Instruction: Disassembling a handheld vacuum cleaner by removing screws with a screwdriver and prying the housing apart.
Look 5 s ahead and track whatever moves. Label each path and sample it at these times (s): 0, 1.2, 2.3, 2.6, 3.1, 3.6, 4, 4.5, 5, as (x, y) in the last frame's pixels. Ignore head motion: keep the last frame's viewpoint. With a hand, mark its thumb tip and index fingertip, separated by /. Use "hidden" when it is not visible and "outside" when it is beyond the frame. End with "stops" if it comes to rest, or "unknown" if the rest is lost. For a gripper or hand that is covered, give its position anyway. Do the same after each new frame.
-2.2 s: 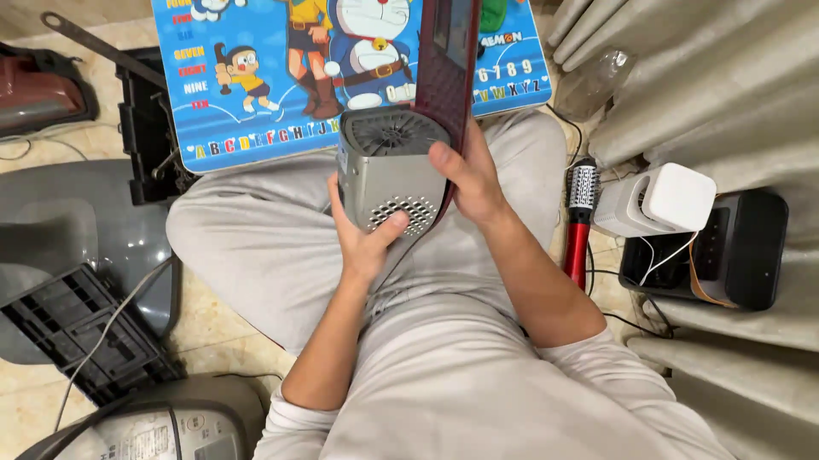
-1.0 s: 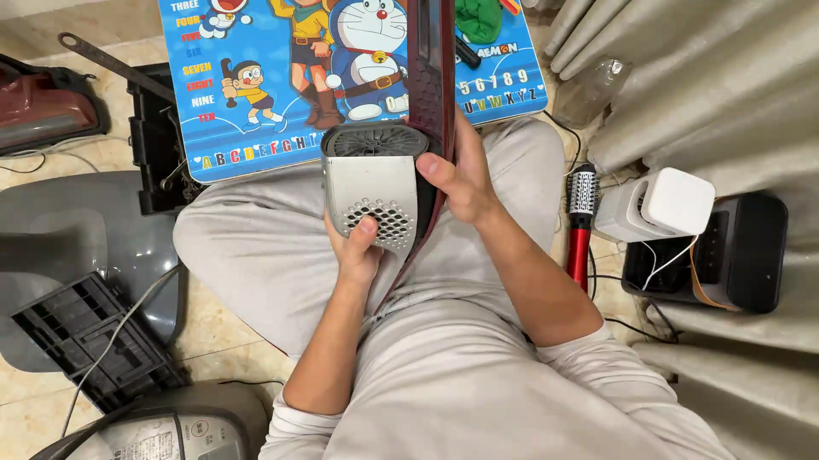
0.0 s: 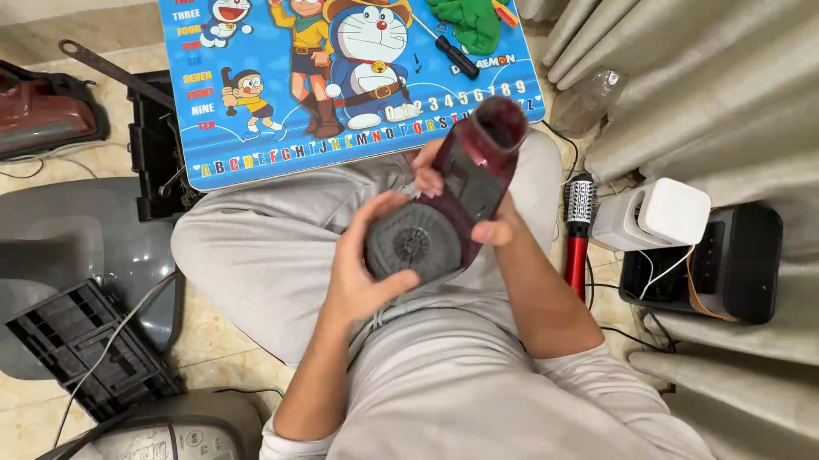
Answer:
red and silver handheld vacuum cleaner: (438, 220) (406, 219) (400, 217) (407, 217) (413, 217) (408, 215) (398, 212) stops
left hand: (424, 285)/(392, 196) (415, 295)/(349, 217) (401, 276)/(347, 227) (407, 275)/(355, 224) (416, 270)/(360, 221) (408, 270)/(355, 217) (398, 265)/(345, 207) (398, 260)/(347, 202) (392, 261)/(349, 206)
right hand: (479, 244)/(417, 159) (403, 257)/(389, 148) (403, 209)/(389, 141) (413, 206)/(400, 137) (420, 192)/(407, 133) (415, 196)/(403, 132) (415, 201)/(388, 132) (414, 195)/(390, 126) (414, 189)/(383, 122)

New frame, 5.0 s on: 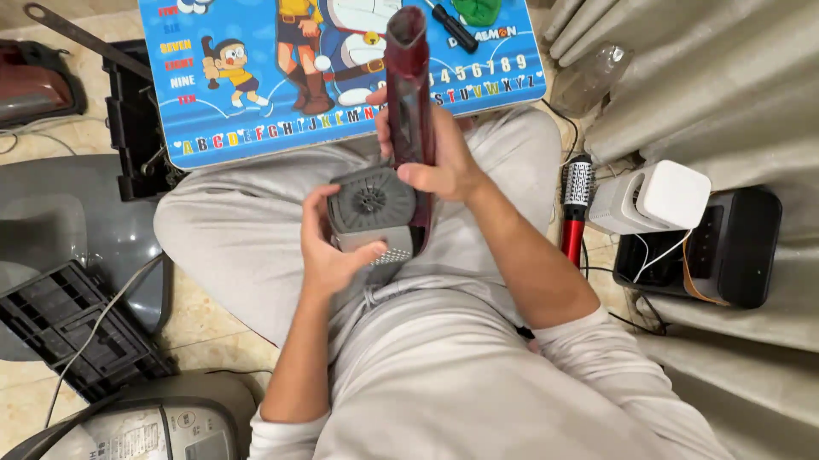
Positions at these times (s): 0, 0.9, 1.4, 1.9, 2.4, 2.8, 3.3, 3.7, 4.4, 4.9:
red and silver handheld vacuum cleaner: (388, 194) (370, 191) (266, 181) (260, 185) (293, 149) (309, 149) (386, 185) (368, 185) (391, 207) (388, 200)
left hand: (383, 248)/(339, 191) (367, 229)/(323, 175) (263, 208)/(228, 194) (247, 210)/(218, 189) (352, 209)/(350, 213) (387, 204)/(273, 219) (339, 207)/(291, 87) (361, 152)/(313, 54) (379, 190)/(347, 90) (378, 176)/(348, 91)
right hand: (407, 174)/(374, 102) (369, 184)/(385, 73) (369, 226)/(360, 225) (385, 215)/(364, 219) (397, 223)/(372, 238) (369, 304)/(405, 161) (481, 232)/(445, 210) (403, 229)/(422, 147) (421, 250)/(430, 182) (419, 255)/(426, 173)

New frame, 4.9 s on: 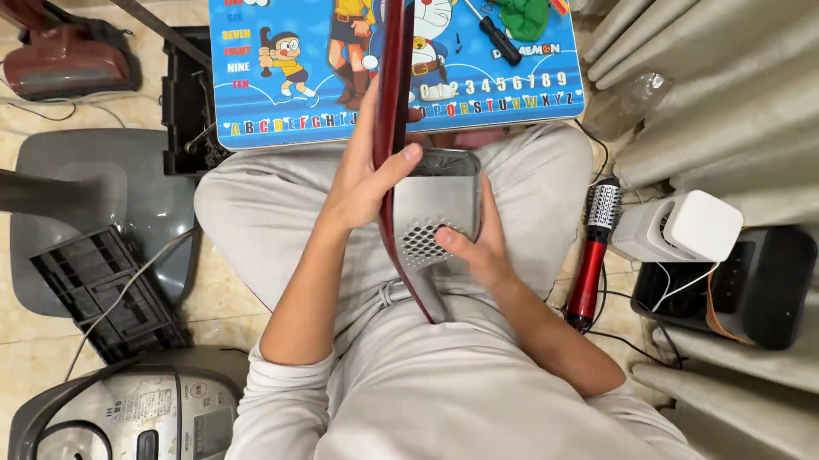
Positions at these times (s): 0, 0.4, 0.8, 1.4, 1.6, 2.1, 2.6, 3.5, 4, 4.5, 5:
red and silver handheld vacuum cleaner: (420, 181) (386, 162) (392, 202) (388, 202) (386, 204) (390, 214) (395, 215) (392, 208) (399, 205) (404, 196) (444, 179)
left hand: (414, 155)/(392, 76) (391, 201)/(363, 78) (398, 233)/(385, 137) (390, 222)/(377, 137) (389, 226)/(378, 139) (385, 229)/(377, 144) (389, 233)/(386, 146) (386, 230)/(380, 144) (396, 232)/(391, 150) (402, 204)/(390, 128) (441, 160)/(441, 110)
right hand: (445, 236)/(456, 162) (418, 255)/(458, 138) (423, 267)/(457, 180) (424, 266)/(456, 184) (426, 267)/(457, 182) (425, 276)/(458, 198) (427, 276)/(459, 197) (426, 278)/(455, 192) (440, 270)/(462, 182) (446, 252)/(451, 156) (474, 226)/(485, 157)

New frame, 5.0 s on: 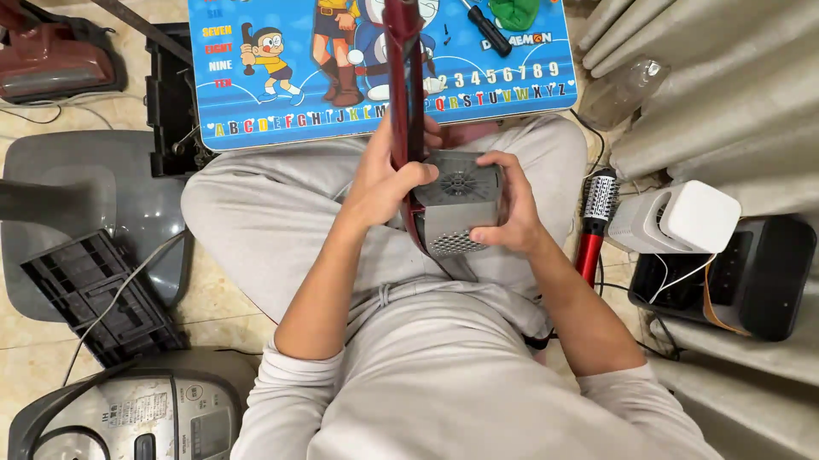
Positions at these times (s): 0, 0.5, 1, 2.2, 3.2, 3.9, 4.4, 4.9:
red and silver handheld vacuum cleaner: (438, 192) (444, 197) (447, 195) (586, 141) (278, 73) (263, 86) (249, 87) (259, 78)
left hand: (433, 176)/(433, 122) (436, 180)/(439, 129) (440, 169)/(434, 106) (440, 220)/(473, 221) (287, 184)/(295, 184) (274, 197)/(283, 187) (258, 196)/(266, 177) (187, 197)/(181, 182)
right hand: (469, 239)/(481, 166) (474, 242)/(484, 167) (478, 233)/(484, 161) (635, 173)/(605, 149) outside (573, 78)/(568, 71) (540, 56)/(539, 49) (573, 98)/(580, 85)

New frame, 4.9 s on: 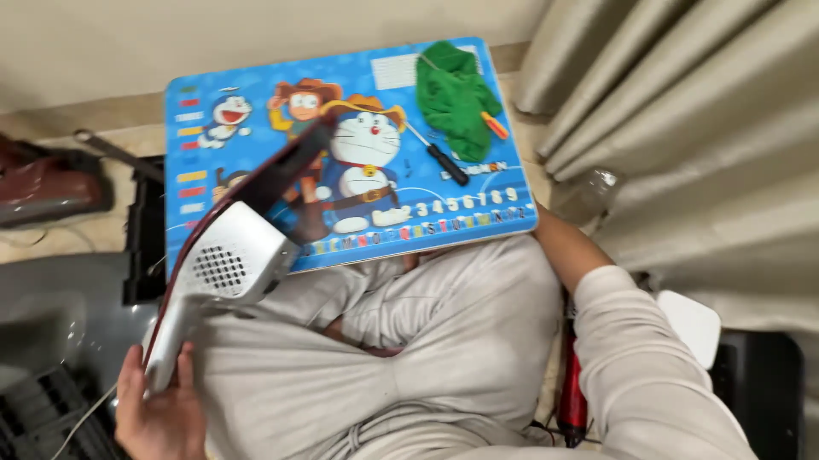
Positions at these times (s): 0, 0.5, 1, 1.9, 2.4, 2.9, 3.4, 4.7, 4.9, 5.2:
red and silver handheld vacuum cleaner: (241, 236) (270, 269) (247, 266) (244, 268) (249, 270) (246, 277) (240, 281) (246, 282) (253, 283) (260, 280)
left hand: (141, 370)/(140, 346) (152, 331)/(136, 326) (158, 313)/(154, 317) (177, 314)/(169, 310) (184, 313)/(170, 309) (178, 314)/(166, 312) (172, 316)/(161, 316) (185, 314)/(167, 314) (188, 314)/(173, 313) (191, 314)/(180, 313)
right hand: (542, 239)/(547, 229) (578, 250)/(597, 246) (527, 114)/(534, 110) (120, 275)/(131, 265) (120, 286)/(140, 276) (113, 290)/(135, 288) (113, 294)/(129, 293) (154, 278)/(169, 278) (143, 287)/(157, 287) (153, 283)/(160, 284)

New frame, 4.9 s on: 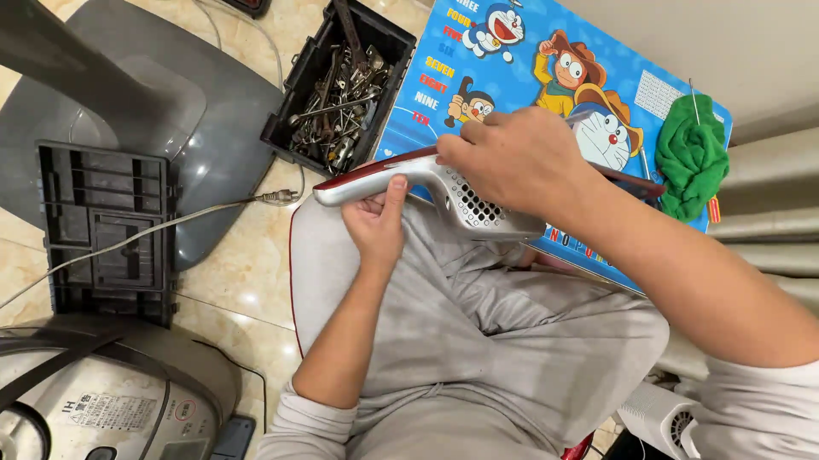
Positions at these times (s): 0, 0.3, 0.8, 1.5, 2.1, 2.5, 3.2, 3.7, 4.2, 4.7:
red and silver handheld vacuum cleaner: (490, 195) (491, 196) (490, 194) (489, 182) (531, 176) (562, 154) (538, 119) (544, 119) (532, 102) (536, 125)
thin flat metal pry blade: hidden hidden hidden (570, 175) (610, 240) (649, 128) (609, 205) (598, 163) (664, 94) (674, 111)
left hand: (401, 182)/(382, 169) (398, 182)/(381, 172) (401, 181)/(378, 170) (413, 181)/(382, 169) (412, 176)/(379, 181) (470, 196)/(446, 188) (437, 155)/(413, 163) (434, 145)/(420, 155) (426, 173)/(416, 168) (501, 271)/(497, 237)
right hand: (454, 146)/(464, 155) (448, 144)/(455, 150) (452, 146)/(467, 156) (477, 163)/(474, 163) (509, 252)/(576, 233) (563, 172)/(621, 166) (606, 204)/(601, 217) (623, 172)/(623, 168) (620, 117)/(620, 133) (654, 126)/(642, 124)

